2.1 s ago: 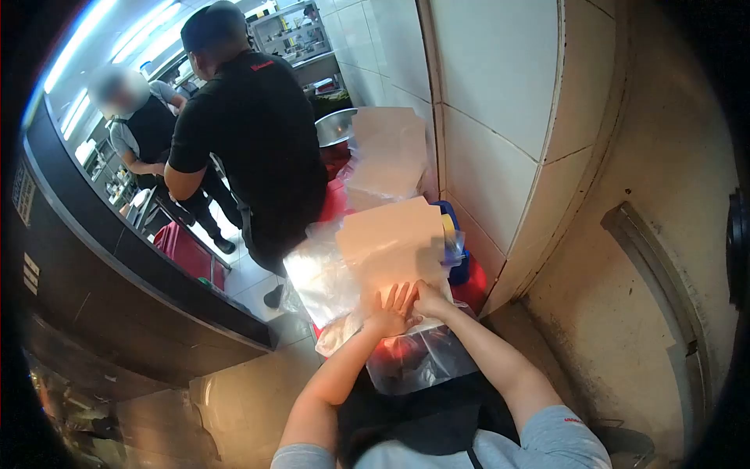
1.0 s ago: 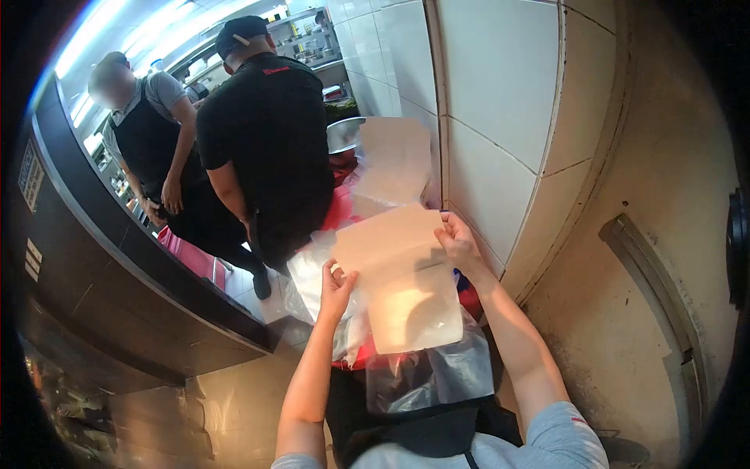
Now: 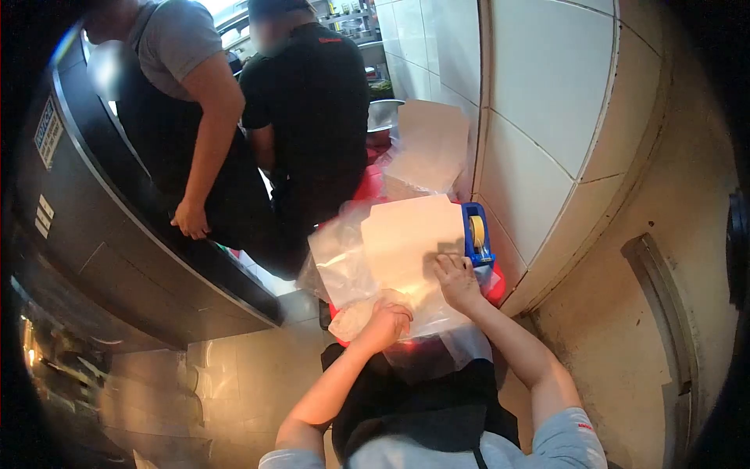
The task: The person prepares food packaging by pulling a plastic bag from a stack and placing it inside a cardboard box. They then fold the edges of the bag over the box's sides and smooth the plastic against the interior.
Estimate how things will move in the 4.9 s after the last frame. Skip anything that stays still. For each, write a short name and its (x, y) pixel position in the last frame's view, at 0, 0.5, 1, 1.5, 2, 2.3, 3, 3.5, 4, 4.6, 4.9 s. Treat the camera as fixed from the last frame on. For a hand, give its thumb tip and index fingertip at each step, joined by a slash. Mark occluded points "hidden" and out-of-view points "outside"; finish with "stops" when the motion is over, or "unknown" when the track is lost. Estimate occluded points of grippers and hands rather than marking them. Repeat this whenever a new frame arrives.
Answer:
white and brown cardboard takeout box: (417, 258) (420, 266) (461, 263) (506, 266) (493, 295) (451, 297) (490, 297) (553, 290) (523, 367) (517, 347) (517, 347)
white and brown cardboard takeout box: hidden hidden (419, 249) (419, 249) (419, 249) (419, 249) (419, 249) (419, 249) (419, 249) (418, 257) (404, 252)
clear plastic bag: (428, 314) (424, 320) (443, 299) (467, 297) (454, 337) (439, 334) (444, 372) (422, 366) (418, 362) (390, 364) (387, 378)
left hand: (401, 326)/(403, 332) (382, 273)/(388, 264) (377, 270)/(374, 254) (407, 310)/(400, 310) (377, 334)/(367, 291) (438, 355)/(462, 331) (391, 407)/(400, 397) (358, 405)/(352, 396) (368, 393)/(363, 386) (345, 404)/(350, 395) (332, 408)/(336, 402)
right hand: (443, 275)/(435, 261) (437, 276)/(432, 272) (508, 253)/(505, 247) (542, 277)/(554, 257) (543, 299)/(543, 277) (508, 298)/(501, 272) (540, 285)/(539, 264) (573, 312)/(578, 300) (524, 383)/(528, 383) (432, 317)/(431, 296) (435, 324)/(433, 320)

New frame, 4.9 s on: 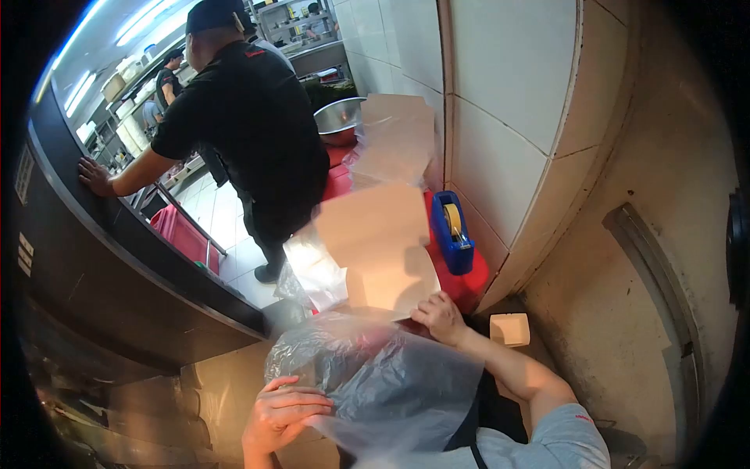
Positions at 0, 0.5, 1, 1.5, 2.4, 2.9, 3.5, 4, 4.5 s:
clear plastic bag: (375, 381) (397, 362) (396, 356) (418, 357) (423, 402) stops
strip of clear tape: hidden (461, 237) (466, 247) (473, 247) (287, 375) (316, 354) (311, 330) (316, 335) (318, 332)
left hand: (324, 419)/(327, 412) (348, 412)/(352, 405) (346, 409)/(350, 404) (382, 419)/(389, 412) (265, 403)/(272, 372) (297, 371)/(298, 363) (287, 348)/(304, 322) (297, 335)/(306, 325) (317, 340)/(314, 334)
right hand: (420, 318)/(417, 315) (463, 237)/(465, 243) (466, 248)/(466, 256) (477, 258)/(480, 257) (310, 365)/(297, 297) (327, 327)/(323, 295) (319, 333)/(313, 331) (319, 342)/(325, 343) (322, 339)/(326, 340)

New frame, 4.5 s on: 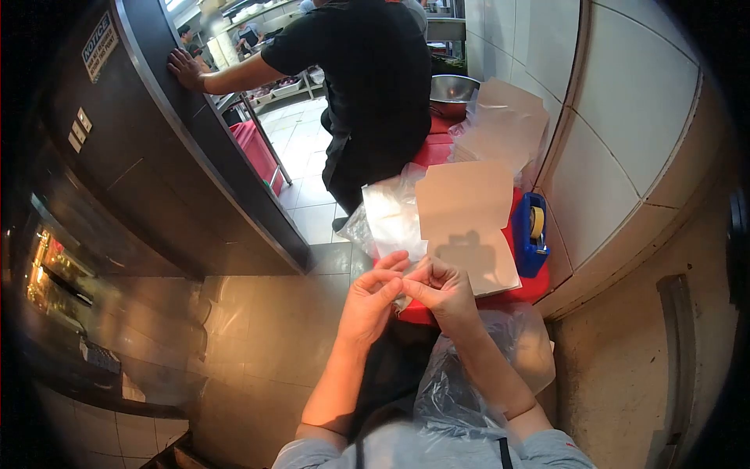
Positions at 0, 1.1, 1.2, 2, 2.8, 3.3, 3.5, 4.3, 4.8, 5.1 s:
clear plastic bag: (475, 375) (475, 375) (475, 375) (504, 347) (534, 289) (498, 272) (498, 250) (484, 255) (470, 259) (474, 260)
strip of clear tape: (403, 277) (470, 257) (474, 263) hidden hidden hidden hidden hidden hidden hidden
left hand: (399, 284)/(398, 277) (432, 314)/(424, 287) (440, 316)/(437, 288) (435, 306)/(432, 300) (447, 295)/(448, 278) (410, 278)/(439, 272) (407, 269)/(381, 224) (420, 258)/(409, 220) (412, 249)/(396, 217) (422, 274)/(417, 254)
right hand: (406, 285)/(409, 287) (466, 263)/(473, 260) (465, 278)/(472, 270) (513, 287)/(500, 261) (621, 277)/(617, 274) (593, 244)/(583, 244) (586, 225)/(590, 212) (531, 187)/(541, 169) (509, 195)/(527, 178) (509, 246)/(527, 217)

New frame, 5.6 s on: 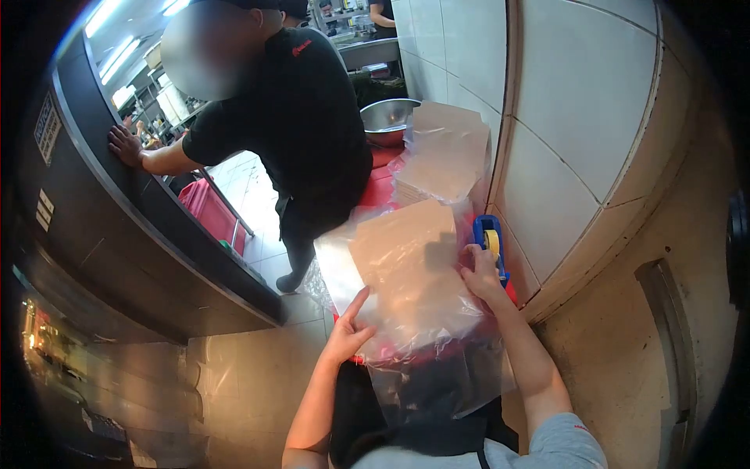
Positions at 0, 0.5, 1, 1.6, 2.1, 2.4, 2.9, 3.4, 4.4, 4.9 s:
white and brown cardboard takeout box: (412, 272) (412, 272) (412, 272) (410, 270) (412, 271) (413, 272) (398, 263) (419, 279) (415, 266) (436, 258)
clear plastic bag: (422, 311) (421, 307) (410, 285) (421, 300) (430, 306) (429, 300) (428, 292) (421, 311) (423, 300) (433, 286)
left hand: (374, 332)/(366, 291) (369, 335)/(358, 286) (344, 308)/(358, 280) (444, 332)/(450, 296) (445, 326)/(447, 289) (446, 327)/(448, 292) (429, 320)/(423, 283) (423, 358)/(415, 357) (413, 318)/(412, 311) (397, 307)/(372, 270)
right hand: (460, 270)/(468, 246) (475, 245)/(478, 231) (461, 235)/(462, 229) (467, 301)/(476, 270) (492, 317)/(501, 302) (489, 317)/(496, 304) (491, 297)/(491, 281) (459, 289)/(451, 280) (431, 316)/(431, 310) (465, 263)/(465, 253)

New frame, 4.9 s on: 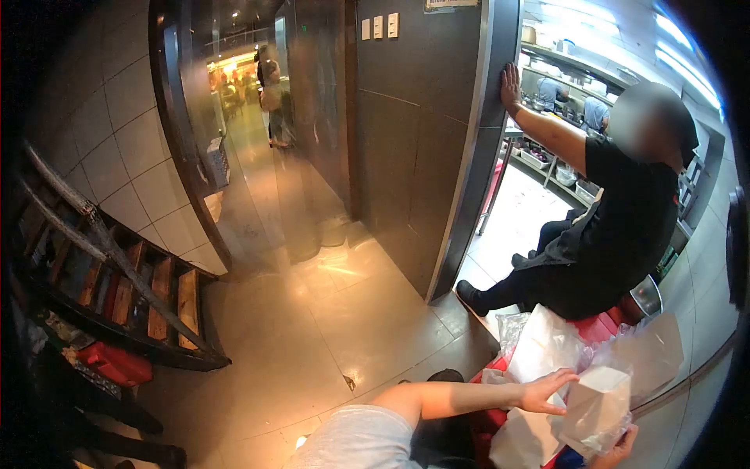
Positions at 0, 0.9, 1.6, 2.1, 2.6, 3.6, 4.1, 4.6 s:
white and brown cardboard takeout box: (595, 410) (586, 422) (554, 421) (539, 422) (544, 424) (630, 398) (649, 359) (647, 359)
clear plastic bag: (592, 422) (610, 434) (562, 424) (558, 411) (561, 405) (631, 367) (636, 363) (641, 365)
left hand: (563, 410)/(578, 375) (573, 405)/(594, 388) (524, 404)/(529, 400) (501, 379)/(502, 382) (488, 382)/(497, 380) (540, 372)/(544, 378) (494, 392)/(500, 392) (509, 413)/(515, 399)
right hand: (618, 430)/(622, 425) (613, 435)/(611, 413) (584, 419)/(610, 400) (591, 409)/(586, 416) (594, 420)/(589, 425) (624, 354)/(630, 343) (621, 353)/(622, 353) (597, 372)/(603, 364)

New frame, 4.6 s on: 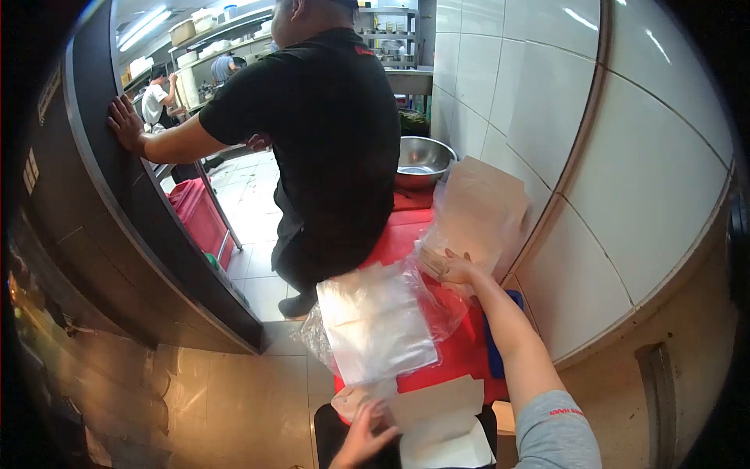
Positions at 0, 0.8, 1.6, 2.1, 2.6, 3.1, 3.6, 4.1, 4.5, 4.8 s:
white and brown cardboard takeout box: (439, 424) (446, 384) (451, 373) (446, 371) (452, 377) (444, 372) (449, 382) stops
strip of clear tape: hidden hidden (520, 361) (520, 371) (496, 401) (487, 416) (469, 422) (467, 426) (464, 418) (464, 409)
left hand: (391, 422)/(383, 403) (431, 342)/(424, 337) (405, 419)/(410, 412) (437, 431)/(439, 425) (448, 417)/(445, 415) (438, 426)/(433, 424) (460, 424)/(465, 414) (465, 428)/(467, 422) (451, 421)/(464, 415) (443, 419)/(457, 407)
right hand: (436, 279)/(435, 263) (529, 354)/(522, 352) (520, 362)/(519, 370) (520, 373)/(524, 376) (496, 407)/(505, 382) (492, 416)/(499, 396) (482, 423)/(477, 417) (474, 429)/(489, 392) (479, 416)/(470, 404) (477, 412)/(469, 407)

